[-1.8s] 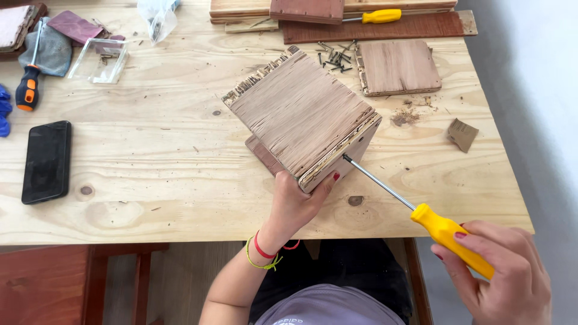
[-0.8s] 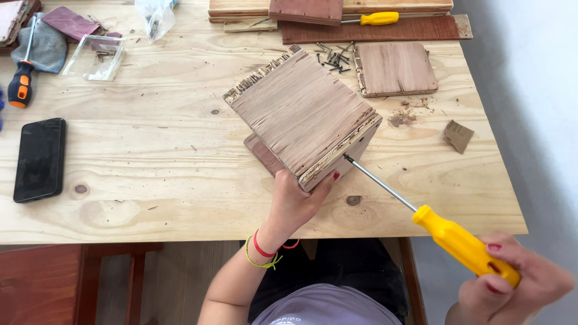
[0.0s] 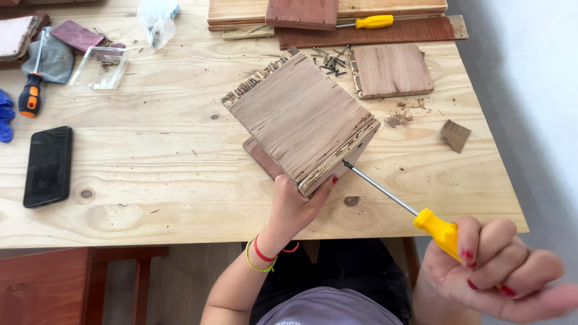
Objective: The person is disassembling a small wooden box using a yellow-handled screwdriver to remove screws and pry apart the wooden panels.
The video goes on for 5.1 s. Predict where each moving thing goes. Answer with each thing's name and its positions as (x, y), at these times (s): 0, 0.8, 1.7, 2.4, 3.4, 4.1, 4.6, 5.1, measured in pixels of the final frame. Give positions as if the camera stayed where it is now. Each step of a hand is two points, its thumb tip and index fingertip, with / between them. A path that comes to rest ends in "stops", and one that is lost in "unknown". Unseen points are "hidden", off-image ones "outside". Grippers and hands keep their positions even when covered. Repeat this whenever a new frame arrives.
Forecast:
small plywood box: (300, 122) (298, 123) (302, 122) (298, 120) (283, 136) (281, 137) (282, 144) (299, 117)
yellow-handled screwdriver: (427, 221) (420, 218) (382, 182) (375, 175) (432, 43) (426, 231) (400, 202) (492, 170)
left hand: (332, 178)/(334, 169) (331, 175)/(332, 166) (342, 178)/(328, 187) (339, 169)/(332, 174) (311, 192)/(312, 175) (313, 189)/(312, 171) (313, 204)/(310, 172) (305, 141)/(307, 153)
right hand: (576, 296)/(511, 285) (463, 268)/(489, 273) (353, 167)/(357, 170) (339, 165)/(350, 163) (390, 42)/outside (416, 219)/(422, 214) (401, 221)/(400, 215) (514, 191)/(478, 176)

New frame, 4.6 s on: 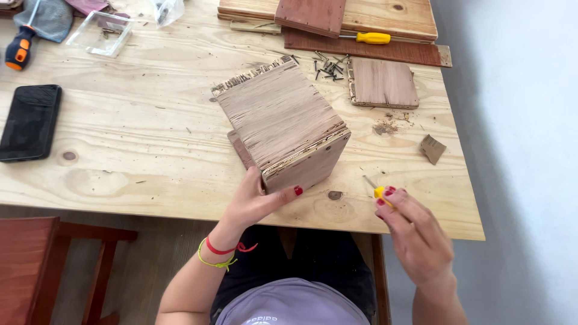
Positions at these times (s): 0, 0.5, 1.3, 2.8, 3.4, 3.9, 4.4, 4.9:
small plywood box: (282, 125) (299, 101) (298, 96) stops
yellow-handled screwdriver: (380, 193) (460, 181) (412, 180) (407, 181) (395, 178) (463, 228) (418, 223) (449, 175)
left hand: (301, 187)/(301, 159) (301, 129)/(300, 142) (284, 122)/(271, 142) (356, 244)/(375, 235) (284, 178)/(273, 148) (310, 196)/(282, 190) (224, 298)/(265, 276) (282, 184)/(200, 153)
right hand: (379, 211)/(379, 205) (476, 200)/(448, 185) (398, 200)/(391, 188) (392, 193)/(400, 182) (386, 197)/(397, 185) (442, 236)/(465, 213) (421, 224)/(430, 204) (424, 192)/(421, 174)

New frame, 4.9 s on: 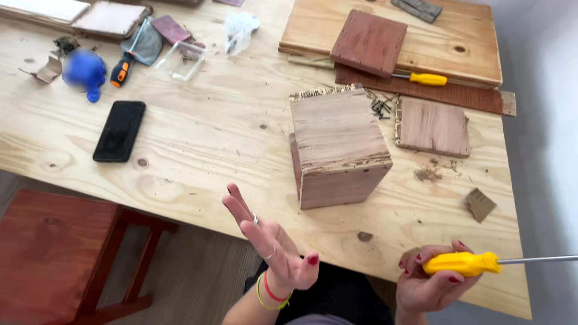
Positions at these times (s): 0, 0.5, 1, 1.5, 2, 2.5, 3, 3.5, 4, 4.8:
small plywood box: (339, 144) (337, 162) (337, 153) (340, 151) (335, 159) (335, 155) (336, 156) stops
yellow-handled screwdriver: (491, 262) (414, 242) (410, 240) (408, 240) (420, 246) (430, 245) (439, 243) (447, 247) (443, 255) (446, 250)
small dark screw: (367, 170) (367, 170) (367, 170) (372, 178) (376, 186) (376, 188) (377, 188) (383, 188) (386, 194) (387, 198)
left hand: (311, 256)/(243, 224) (304, 191)/(310, 167) (296, 175)/(288, 149) (340, 182)/(338, 176) (348, 203)/(341, 200) (350, 205)/(340, 206) (354, 207)/(314, 218) (354, 208)/(329, 217) (354, 211)/(344, 209) (356, 213)/(345, 216)
right hand: (460, 276)/(460, 252) (419, 270)/(427, 262) (426, 273)/(438, 267) (426, 271)/(435, 265) (430, 280)/(440, 267) (461, 280)/(484, 273) (490, 280)/(493, 250) (463, 278)/(480, 301) (488, 298)/(490, 286) (491, 278)/(480, 247)

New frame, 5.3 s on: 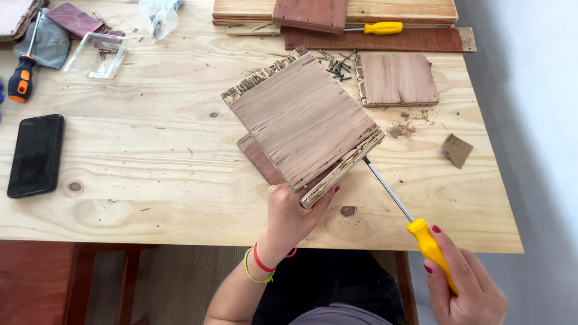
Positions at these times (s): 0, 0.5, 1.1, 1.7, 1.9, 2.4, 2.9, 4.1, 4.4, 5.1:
small plywood box: (303, 125) (307, 124) (322, 129) (312, 119) (308, 117) (298, 110) (317, 117) (290, 112) (283, 122) (313, 110)
yellow-handled screwdriver: (417, 227) (430, 214) (424, 225) (410, 228) (408, 227) (402, 223) (414, 240) (401, 215) (405, 203) (409, 225)
small dark screw: (365, 159) (367, 163) (381, 176) (374, 170) (375, 174) (365, 160) (377, 177) (352, 144) (344, 135) (372, 167)
left hand: (333, 186)/(325, 185) (333, 186)/(325, 187) (341, 206)/(327, 185) (309, 175)/(308, 171) (311, 180)/(310, 174) (298, 164)/(297, 157) (313, 176)/(308, 178) (299, 161)/(256, 126) (298, 185)/(243, 126) (333, 178)/(307, 173)
right hand: (435, 255)/(436, 232) (460, 245)/(471, 214) (453, 235)/(427, 228) (440, 242)/(396, 240) (434, 238)/(405, 252) (412, 259)/(412, 225) (429, 260)/(411, 236) (402, 240)/(410, 218) (410, 226)/(411, 199) (424, 239)/(410, 216)

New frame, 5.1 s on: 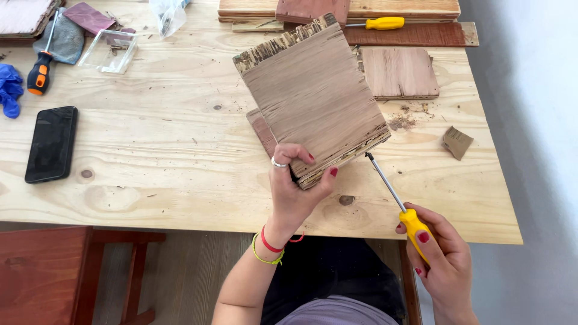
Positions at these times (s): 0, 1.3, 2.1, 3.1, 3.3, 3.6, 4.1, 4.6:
small plywood box: (312, 101) (321, 102) (320, 104) (316, 100) (315, 99) (315, 103) (315, 102) (324, 113)
yellow-handled screwdriver: (407, 216) (411, 223) (417, 221) (415, 210) (410, 212) (411, 213) (420, 211) (427, 228)
small dark screw: (368, 154) (377, 157) (379, 156) (379, 148) (374, 148) (376, 152) (374, 148) (385, 163)
left hand: (331, 167)/(306, 162) (350, 173)/(317, 171) (354, 175)/(319, 172) (352, 170)/(320, 169) (347, 167)/(314, 166) (349, 171)/(315, 170) (346, 167)/(312, 166) (359, 186)/(326, 180)
right hand: (421, 230)/(409, 208) (428, 237)/(410, 219) (424, 237)/(422, 218) (415, 218)/(419, 207) (422, 238)/(413, 204) (428, 224)/(403, 206) (434, 234)/(427, 200) (429, 236)/(426, 220)

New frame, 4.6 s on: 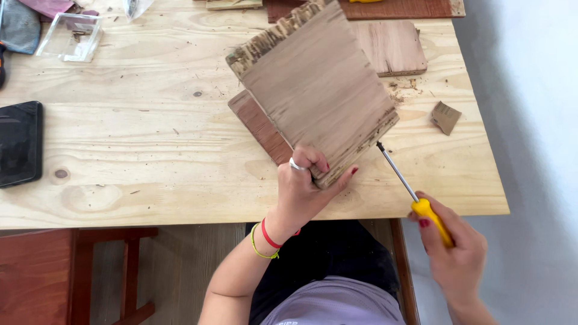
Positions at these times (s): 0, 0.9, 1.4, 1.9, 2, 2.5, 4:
small plywood box: (312, 94) (313, 109) (301, 103) (302, 103) (293, 105) (278, 107) (282, 102)
yellow-handled screwdriver: (421, 206) (398, 138) (392, 150) (404, 130) (385, 132) (351, 170) (375, 126)
left hand: (352, 169)/(318, 165) (352, 180)/(322, 182) (343, 169)/(309, 175) (341, 169)/(305, 175) (339, 174)/(302, 181) (326, 169)/(287, 181) (328, 172)/(293, 185)
right hand: (423, 214)/(420, 198) (377, 145)/(372, 154) (370, 142)/(367, 148) (372, 139)/(367, 147) (368, 143)/(362, 157) (350, 141)/(358, 145) (360, 135)/(363, 151)

